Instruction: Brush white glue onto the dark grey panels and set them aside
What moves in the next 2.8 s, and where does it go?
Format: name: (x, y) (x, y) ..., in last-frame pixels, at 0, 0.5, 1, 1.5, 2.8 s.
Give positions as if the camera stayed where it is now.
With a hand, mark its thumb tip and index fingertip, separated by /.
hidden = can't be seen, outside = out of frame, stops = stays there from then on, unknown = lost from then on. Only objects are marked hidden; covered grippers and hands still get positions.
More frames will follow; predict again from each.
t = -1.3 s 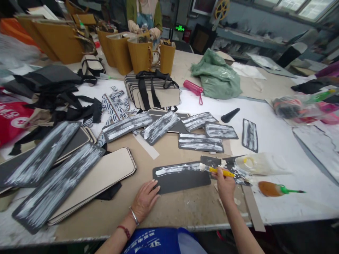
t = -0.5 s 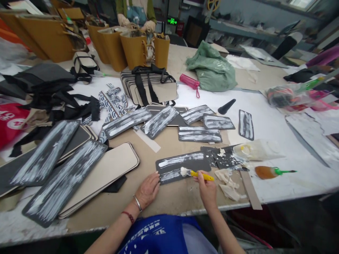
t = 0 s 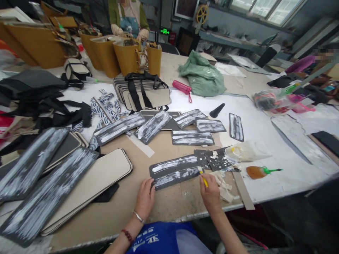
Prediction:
yellow-handled glue brush: (203, 178) (178, 192) (165, 179) (188, 169) (168, 186)
left hand: (153, 186)/(154, 181) (153, 179)/(153, 183) (154, 182)/(151, 188) (152, 183)/(152, 189) (150, 182)/(148, 188)
right hand: (201, 179)/(199, 177) (177, 195)/(173, 190) (170, 180)/(167, 179) (188, 168)/(187, 167) (170, 187)/(167, 185)

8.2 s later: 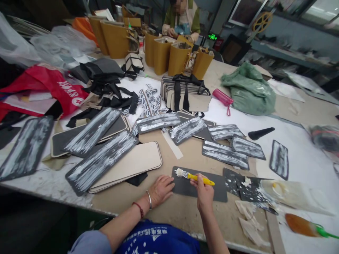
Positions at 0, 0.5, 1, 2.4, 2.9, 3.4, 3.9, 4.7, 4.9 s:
yellow-handled glue brush: (194, 177) (232, 190) (221, 195) (193, 179) (243, 194) (193, 193) (199, 188) (233, 210) (223, 212)
left hand: (171, 192)/(175, 186) (172, 191)/(175, 186) (166, 187)/(175, 184) (171, 191)/(174, 186) (171, 190)/(174, 186) (165, 189)/(173, 187) (168, 190)/(173, 188) (170, 188)/(175, 184) (172, 183)/(172, 175)
right hand: (199, 174)/(197, 175) (237, 187)/(233, 188) (228, 194)/(222, 193) (198, 177)/(194, 178) (246, 190)/(242, 191) (199, 192)/(196, 192) (202, 186)/(200, 186) (229, 210)/(226, 204) (223, 213)/(219, 207)

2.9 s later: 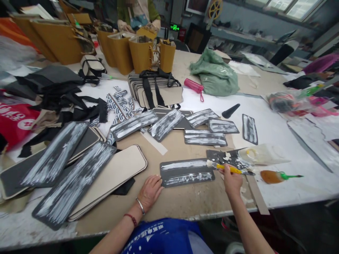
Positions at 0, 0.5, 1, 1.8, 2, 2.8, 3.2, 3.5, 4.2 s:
yellow-handled glue brush: (224, 167) (180, 182) (185, 175) (216, 184) (209, 189) (174, 180) (210, 172) (192, 184) (217, 190)
left hand: (161, 186)/(163, 182) (155, 187)/(162, 183) (157, 187)/(162, 183) (159, 185)/(163, 179) (161, 179)/(160, 171) (162, 176)/(163, 180) stops
right hand: (224, 163)/(223, 166) (184, 179)/(183, 179) (186, 172)/(186, 173) (213, 185)/(210, 181) (208, 190)/(205, 186) (174, 185)/(169, 181) (208, 173)/(205, 169) (193, 184)/(189, 180) (213, 191)/(210, 186)

